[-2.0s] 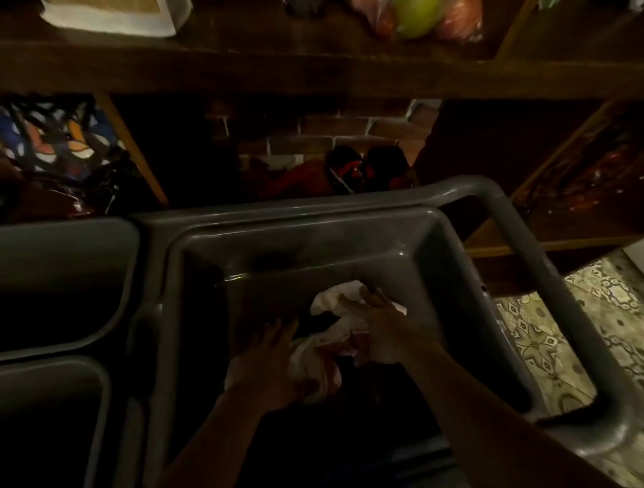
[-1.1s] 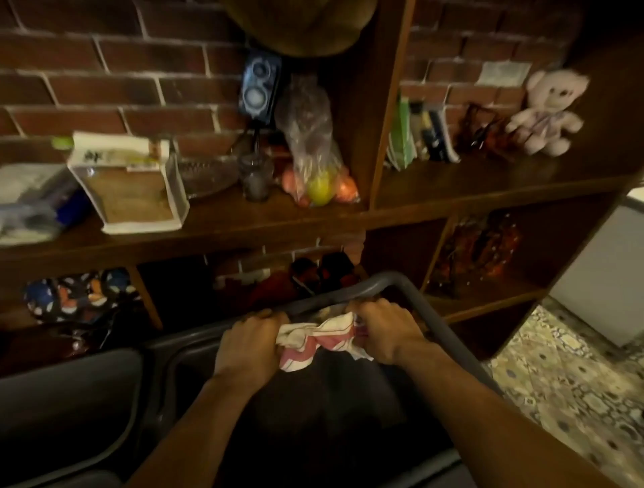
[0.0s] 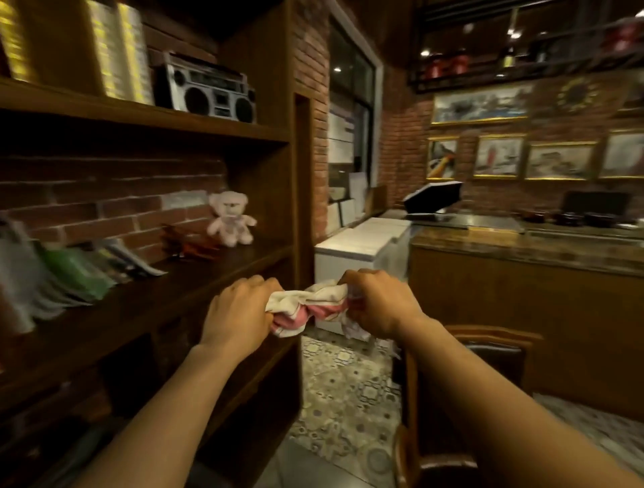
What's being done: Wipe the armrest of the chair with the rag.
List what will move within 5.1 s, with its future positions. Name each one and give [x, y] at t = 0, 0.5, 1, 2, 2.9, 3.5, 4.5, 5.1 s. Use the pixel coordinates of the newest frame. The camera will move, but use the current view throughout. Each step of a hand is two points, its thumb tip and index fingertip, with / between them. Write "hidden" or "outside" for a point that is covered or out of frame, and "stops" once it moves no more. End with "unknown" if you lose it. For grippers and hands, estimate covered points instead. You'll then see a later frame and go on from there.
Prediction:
white rag with red stripes: [310, 307] [456, 356] [421, 457] outside outside outside [406, 471] [405, 441]
left hand: [275, 309]/[282, 291] [424, 351]/[430, 338] [398, 461]/[404, 441] outside outside outside outside outside
right hand: [348, 310]/[339, 285] [493, 368]/[489, 343] [440, 472]/[443, 440] outside outside outside outside/[402, 477] [405, 457]/[397, 442]

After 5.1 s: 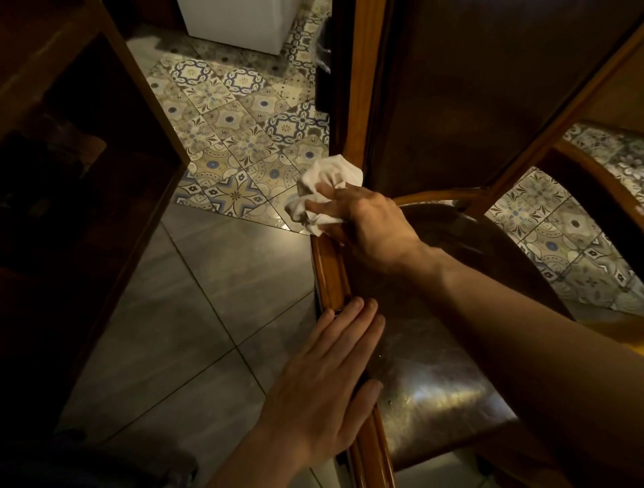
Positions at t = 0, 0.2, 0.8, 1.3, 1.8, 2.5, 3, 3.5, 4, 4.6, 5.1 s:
white rag with red stripes: [324, 193] [324, 221] [347, 321] outside outside outside outside outside outside outside outside
left hand: [378, 373]/[380, 315] [379, 369]/[380, 313] [352, 405]/[339, 311] [537, 362]/[640, 361] outside outside outside outside outside outside outside
right hand: [324, 224]/[306, 199] [339, 258]/[317, 228] [352, 349]/[347, 339] outside outside outside outside outside outside outside outside

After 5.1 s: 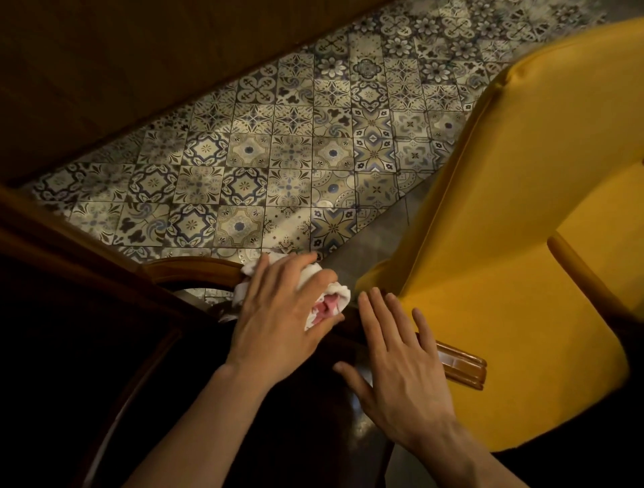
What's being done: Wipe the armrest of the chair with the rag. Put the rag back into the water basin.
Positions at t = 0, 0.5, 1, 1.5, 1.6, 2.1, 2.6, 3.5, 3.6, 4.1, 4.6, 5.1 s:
white rag with red stripes: [297, 292] [234, 268] [251, 274] [323, 308] [339, 318] [560, 466] hidden hidden hidden hidden hidden hidden
left hand: [339, 316]/[331, 278] [265, 277]/[249, 250] [289, 279]/[273, 252] [356, 324]/[357, 287] [368, 331]/[369, 289] unknown
right hand: [337, 360]/[364, 300] [349, 344]/[363, 297] [346, 345]/[362, 299] [350, 363]/[379, 286] [367, 369]/[409, 277] [554, 359]/[536, 330] unknown

